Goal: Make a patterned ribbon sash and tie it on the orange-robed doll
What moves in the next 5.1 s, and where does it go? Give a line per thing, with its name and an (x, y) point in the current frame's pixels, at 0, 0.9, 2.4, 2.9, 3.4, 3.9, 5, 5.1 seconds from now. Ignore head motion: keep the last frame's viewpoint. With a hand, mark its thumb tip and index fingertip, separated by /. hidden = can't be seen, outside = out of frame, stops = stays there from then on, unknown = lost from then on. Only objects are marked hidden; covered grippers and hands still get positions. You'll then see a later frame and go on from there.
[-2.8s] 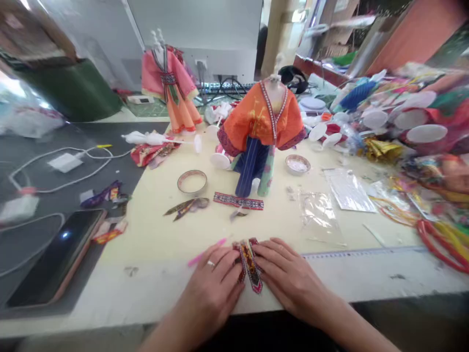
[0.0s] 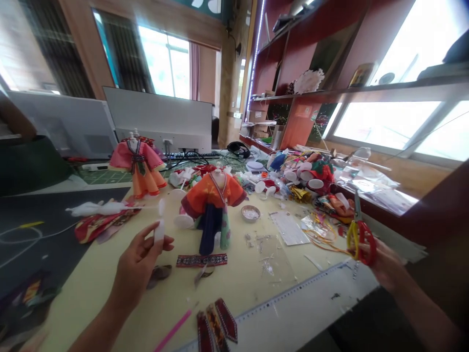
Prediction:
roll of white double-sided tape: (159, 233) (201, 258) (194, 263) (187, 260) (178, 264) (182, 264) stops
red and yellow handled scissors: (346, 236) (222, 258) (220, 279) (217, 265) (214, 270) stops
left hand: (168, 237)/(160, 222) (201, 272)/(207, 250) (207, 278)/(213, 273) (190, 256)/(190, 263) (185, 251)/(182, 259) (187, 256)/(186, 261) stops

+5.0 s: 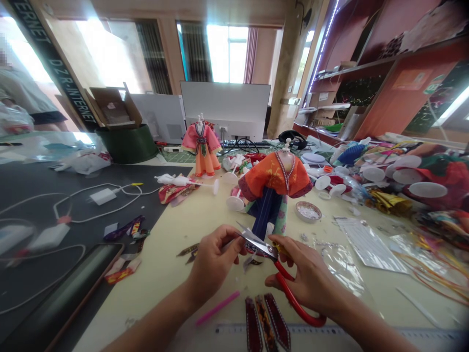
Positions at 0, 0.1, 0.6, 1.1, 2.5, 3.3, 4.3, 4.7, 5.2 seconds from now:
roll of white double-sided tape: (238, 244) (238, 245) (235, 242) (221, 220) (228, 235) (232, 237) (232, 238) (232, 238) (229, 235)
left hand: (246, 236)/(244, 242) (245, 236)/(243, 242) (245, 236)/(242, 240) (231, 222)/(222, 209) (234, 227)/(225, 212) stops
right hand: (268, 277)/(269, 239) (268, 276)/(269, 240) (267, 275)/(273, 241) (277, 255)/(279, 231) (277, 263)/(278, 233) (268, 273)/(268, 240) (268, 269)/(268, 239) stops

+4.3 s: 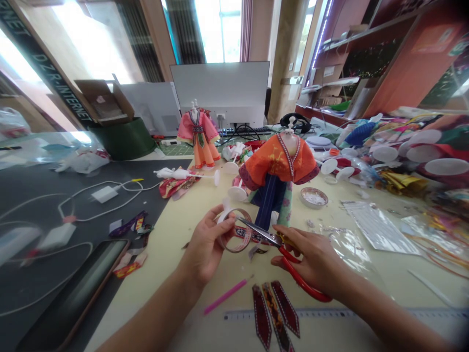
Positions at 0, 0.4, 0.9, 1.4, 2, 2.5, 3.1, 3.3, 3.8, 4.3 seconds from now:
roll of white double-sided tape: (235, 230) (235, 230) (231, 227) (229, 216) (255, 235) (257, 238) (251, 228) (252, 229) (258, 234) (257, 235)
red and yellow handled scissors: (284, 248) (283, 248) (282, 248) (316, 263) (322, 286) (326, 297) (358, 294) (354, 293) (363, 299) (363, 299)
left hand: (235, 219)/(226, 205) (235, 219)/(226, 205) (236, 219)/(224, 204) (244, 224)/(229, 202) (269, 259)/(257, 214) (269, 260)/(261, 219) (264, 246)/(248, 211) (265, 248)/(250, 213) (270, 254)/(259, 217) (270, 254)/(261, 217)
right hand: (273, 258)/(273, 229) (274, 258)/(274, 229) (275, 257)/(275, 229) (317, 270)/(311, 243) (331, 295)/(319, 262) (335, 305)/(317, 270) (375, 310)/(355, 277) (374, 308)/(352, 283) (288, 267)/(280, 264) (281, 262)/(279, 265)

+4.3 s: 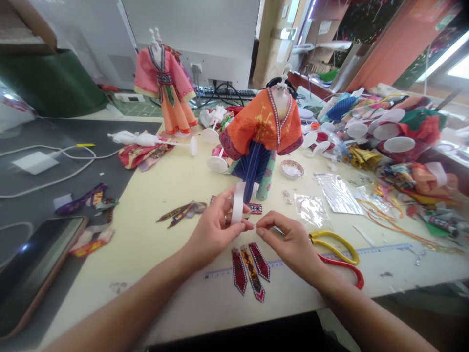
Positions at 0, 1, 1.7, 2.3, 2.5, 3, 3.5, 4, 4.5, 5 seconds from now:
roll of white double-sided tape: (237, 205) (238, 209) (239, 221) stops
left hand: (249, 222)/(242, 188) (239, 229)/(246, 191) (237, 240)/(251, 203) stops
right hand: (259, 228)/(257, 231) (258, 247)/(254, 251) (255, 248)/(251, 257) (253, 247)/(249, 257) (254, 247)/(249, 256) (254, 246)/(249, 254) (255, 246)/(248, 254) (255, 245)/(247, 253) (256, 250)/(245, 258) (256, 251)/(246, 251)

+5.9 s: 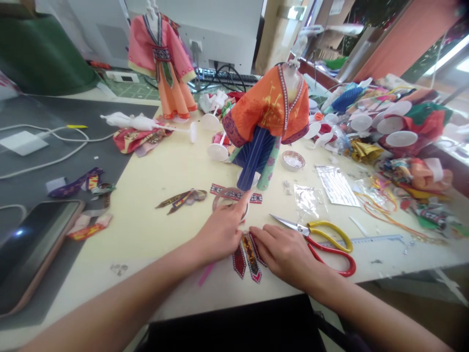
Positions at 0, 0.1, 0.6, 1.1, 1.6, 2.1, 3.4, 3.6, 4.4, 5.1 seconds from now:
dark red pointed ribbon piece: (259, 252) (259, 252) (259, 252) (259, 252) (259, 252) (254, 241) (259, 249) stops
gold-patterned ribbon with pink tip: (251, 255) (251, 255) (249, 245) (249, 246) (247, 246) (250, 253) stops
left hand: (238, 227)/(254, 188) (238, 227)/(254, 188) (243, 221)/(246, 181) (241, 224)/(248, 183) (239, 224)/(250, 188) stops
right hand: (258, 240)/(250, 234) (261, 235)/(252, 229) (256, 222)/(247, 219) (254, 221)/(252, 227) (257, 269)/(250, 273) (263, 261)/(258, 263) (260, 229)/(259, 237) (261, 229)/(259, 237) (259, 230)/(259, 237) (258, 231)/(260, 237)

